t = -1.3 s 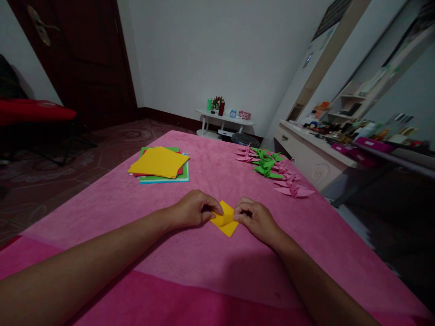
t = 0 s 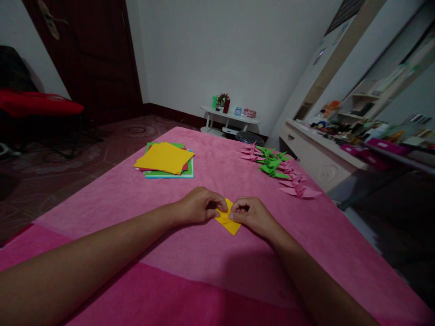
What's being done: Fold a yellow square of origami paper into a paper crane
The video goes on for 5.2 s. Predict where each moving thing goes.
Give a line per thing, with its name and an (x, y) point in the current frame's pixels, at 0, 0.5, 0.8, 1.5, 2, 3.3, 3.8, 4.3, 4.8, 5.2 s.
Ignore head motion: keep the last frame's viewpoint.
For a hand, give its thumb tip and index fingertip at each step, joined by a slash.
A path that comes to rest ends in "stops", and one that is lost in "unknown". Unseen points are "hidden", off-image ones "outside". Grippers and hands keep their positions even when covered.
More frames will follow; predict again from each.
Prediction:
left hand: (216, 215)/(226, 210) (217, 215)/(226, 211) (217, 215)/(226, 210) (217, 215)/(226, 210) (216, 215)/(226, 211) (221, 219)/(228, 224) (226, 223)/(228, 224) (230, 219)/(226, 223) (228, 219)/(234, 220) (233, 220)/(235, 222)
right hand: (231, 217)/(232, 217) (230, 217)/(231, 219) (230, 221)/(234, 227) (232, 216)/(232, 217) (230, 217)/(231, 217) (244, 209)/(245, 211) (246, 217)/(241, 216) (247, 217)/(244, 218) (252, 218)/(251, 220) (243, 235)/(236, 226)

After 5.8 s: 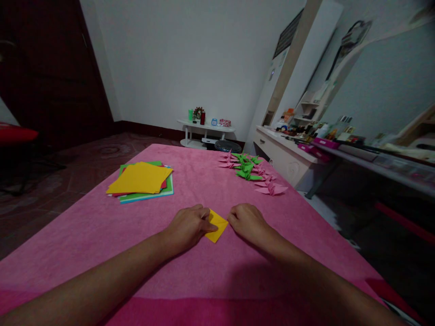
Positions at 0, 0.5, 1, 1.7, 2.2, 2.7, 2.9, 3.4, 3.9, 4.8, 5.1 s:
folded yellow origami paper: (216, 225) (216, 224) (213, 169) (206, 176) (204, 180) (208, 174) (209, 179) (211, 184) (210, 186) (210, 191) (208, 189)
left hand: (213, 228)/(217, 229) (210, 229)/(216, 229) (217, 178)/(214, 182) (209, 184)/(206, 186) (199, 177)/(198, 181) (211, 180)/(212, 187) (212, 183)/(211, 186) (214, 189)/(213, 190) (214, 191)/(212, 193) (216, 191)/(214, 193) (214, 189)/(213, 189)
right hand: (232, 216)/(234, 222) (222, 219)/(228, 221) (219, 177)/(215, 184) (208, 186)/(210, 194) (204, 189)/(206, 196) (208, 186)/(209, 194) (216, 182)/(217, 191) (221, 183)/(221, 177) (219, 188)/(219, 183) (217, 189)/(217, 189) (215, 188)/(217, 183)

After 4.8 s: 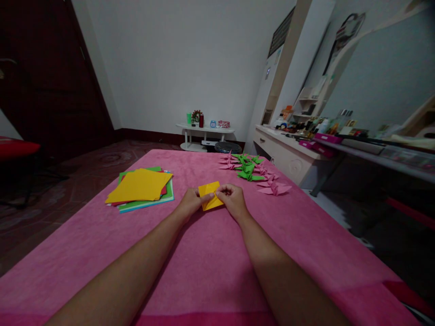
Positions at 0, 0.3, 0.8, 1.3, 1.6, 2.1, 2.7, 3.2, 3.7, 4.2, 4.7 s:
folded yellow origami paper: (211, 195) (208, 193) (208, 193) (210, 193) (208, 191) (206, 189) (202, 188) (204, 187) (204, 188) (205, 187) (208, 182)
left hand: (216, 195)/(215, 197) (214, 193)/(214, 193) (213, 193)/(212, 195) (213, 193)/(211, 196) (212, 191)/(210, 194) (210, 190)/(208, 191) (206, 189)/(203, 190) (208, 189)/(205, 191) (206, 187)/(204, 190) (197, 177)/(200, 192) (212, 190)/(210, 192)
right hand: (217, 192)/(217, 193) (216, 192)/(218, 186) (216, 191)/(219, 196) (212, 190)/(214, 194) (210, 193)/(211, 199) (207, 195)/(209, 200) (205, 202)/(206, 201) (203, 203)/(203, 203) (203, 204)/(204, 205) (203, 203)/(204, 206) (208, 193)/(211, 199)

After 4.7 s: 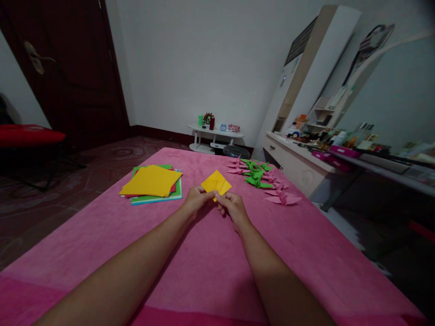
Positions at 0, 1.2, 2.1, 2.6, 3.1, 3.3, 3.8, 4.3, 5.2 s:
folded yellow origami paper: (216, 185) (217, 199) (218, 196) (218, 199) (218, 200) (215, 203) (217, 210) stops
left hand: (220, 193)/(217, 194) (223, 192)/(218, 199) (223, 197)/(220, 196) (219, 190)/(220, 196) (215, 195)/(212, 195) (220, 196)/(215, 188) (212, 211)/(218, 199) stops
right hand: (216, 195)/(218, 202) (226, 190)/(223, 202) (224, 192)/(224, 193) (229, 189)/(226, 197) (225, 201)/(225, 194) (220, 202)/(221, 195) (222, 209)/(222, 197) (222, 206)/(220, 200) (223, 203)/(220, 199)

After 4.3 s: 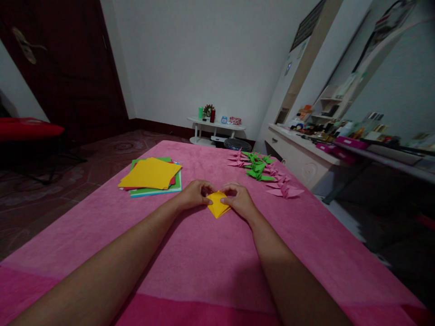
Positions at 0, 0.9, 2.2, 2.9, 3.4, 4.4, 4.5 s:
left hand: (213, 204)/(216, 193) (214, 206)/(217, 191) (213, 206)/(213, 198) (212, 195)/(214, 194) (212, 206)/(212, 201) stops
right hand: (222, 199)/(220, 192) (224, 196)/(221, 192) (223, 201)/(219, 196) (222, 203)/(219, 196) (222, 207)/(220, 205) stops

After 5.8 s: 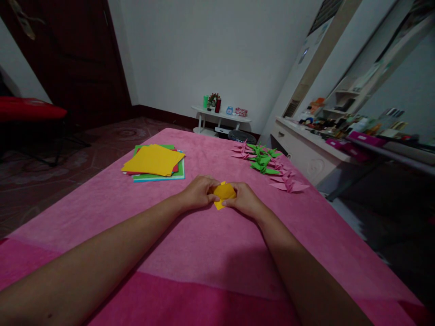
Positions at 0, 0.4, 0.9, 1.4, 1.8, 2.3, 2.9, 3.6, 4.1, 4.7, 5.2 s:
left hand: (218, 199)/(217, 195) (219, 201)/(218, 196) (219, 200)/(214, 200) (217, 199)/(215, 200) (216, 199)/(217, 201) (219, 205)/(219, 207) (218, 206)/(219, 208) (220, 204)/(224, 196) (222, 197)/(223, 186) (222, 197)/(224, 185) (222, 196)/(222, 189)
right hand: (223, 204)/(219, 194) (223, 203)/(220, 195) (225, 203)/(223, 199) (229, 201)/(227, 202) (231, 202)/(225, 203) (229, 204)/(224, 208) (226, 206)/(224, 208) (226, 199)/(225, 199) (225, 198)/(223, 192) (233, 188)/(232, 195) (230, 202)/(228, 198)

